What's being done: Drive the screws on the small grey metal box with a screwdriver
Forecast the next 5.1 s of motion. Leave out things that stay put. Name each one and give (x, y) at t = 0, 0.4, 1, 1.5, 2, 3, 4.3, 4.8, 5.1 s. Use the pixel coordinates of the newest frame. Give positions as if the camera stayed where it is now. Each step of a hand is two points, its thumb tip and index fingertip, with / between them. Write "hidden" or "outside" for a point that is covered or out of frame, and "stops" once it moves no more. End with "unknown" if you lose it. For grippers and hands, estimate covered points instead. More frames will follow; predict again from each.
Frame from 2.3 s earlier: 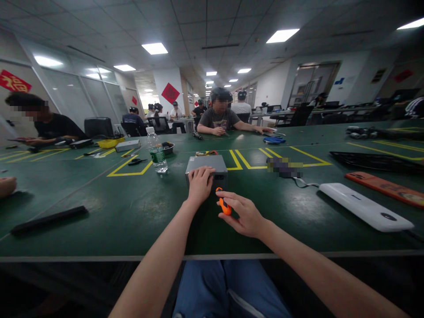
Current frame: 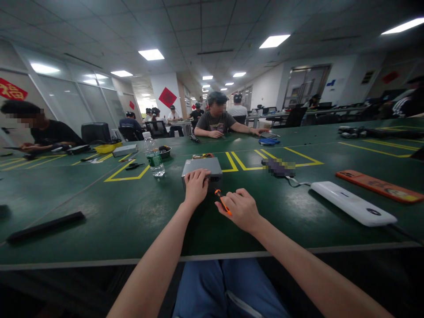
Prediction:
orange and black screwdriver: (222, 201) (239, 198) (238, 196) (229, 201) (228, 198) (233, 196) stops
right hand: (218, 201)/(224, 205) (237, 198)/(241, 201) (236, 197)/(239, 199) (225, 207)/(224, 202) (227, 210)/(222, 200) (229, 207)/(225, 202) (236, 206)/(227, 195) (233, 208)/(226, 200) (231, 206)/(230, 200)

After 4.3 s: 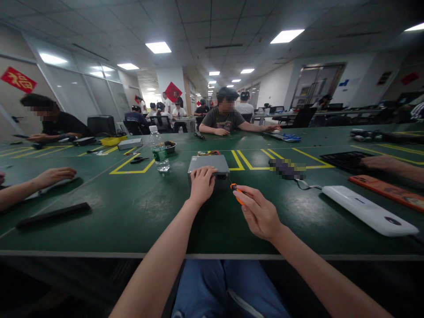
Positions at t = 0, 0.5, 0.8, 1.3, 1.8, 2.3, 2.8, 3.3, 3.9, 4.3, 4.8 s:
orange and black screwdriver: (238, 194) (238, 195) (239, 196) (239, 198) (239, 196) (240, 197) (240, 197) (240, 199) (231, 200) (228, 199) (233, 195)
right hand: (243, 206)/(235, 195) (240, 208)/(233, 199) (238, 206)/(238, 200) (236, 206)/(236, 198) (239, 202)/(236, 196) (238, 203)/(241, 197) (235, 203)/(238, 198) (237, 199)/(244, 204) (228, 201)/(234, 203) (227, 203)/(229, 203) (234, 196)/(233, 198)

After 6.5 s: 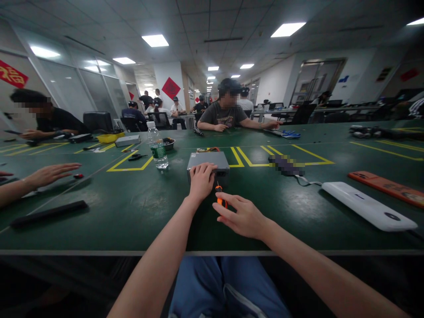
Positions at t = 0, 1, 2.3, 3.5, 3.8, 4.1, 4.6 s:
orange and black screwdriver: (221, 198) (218, 199) (228, 197) (228, 193) (225, 197) stops
right hand: (220, 216)/(215, 207) (222, 216)/(211, 209) (226, 206)/(222, 200) (224, 204)/(224, 199) (225, 206)/(220, 205) (224, 210)/(219, 203) (222, 214)/(221, 205)

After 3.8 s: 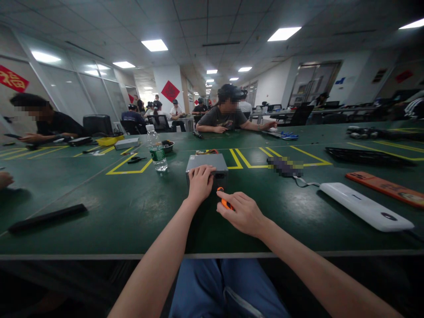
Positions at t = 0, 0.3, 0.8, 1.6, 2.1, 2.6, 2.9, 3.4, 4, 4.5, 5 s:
right hand: (224, 207)/(219, 207) (223, 211)/(217, 204) (221, 216)/(220, 207) (220, 216)/(219, 206) (221, 215)/(219, 207) (220, 217)/(220, 206) (219, 216)/(215, 205) (220, 216)/(216, 204) (220, 216)/(221, 205) (219, 217)/(221, 206) (221, 209)/(220, 201)

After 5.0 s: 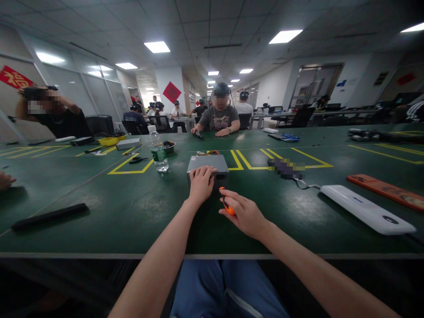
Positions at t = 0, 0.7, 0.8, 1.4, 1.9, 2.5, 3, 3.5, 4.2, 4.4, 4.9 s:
orange and black screwdriver: (226, 201) (225, 196) (225, 194) (227, 196) (223, 194) (240, 200) (243, 200) (244, 197) (239, 194) stops
right hand: (222, 210)/(221, 202) (225, 204)/(217, 198) (227, 202)/(216, 198) (228, 201)/(223, 197) (224, 200)/(225, 201) (240, 202)/(245, 204) (244, 201)/(249, 202) (243, 197)/(247, 199) (243, 199)/(241, 199) (240, 197)/(242, 197) (238, 199)/(239, 196)

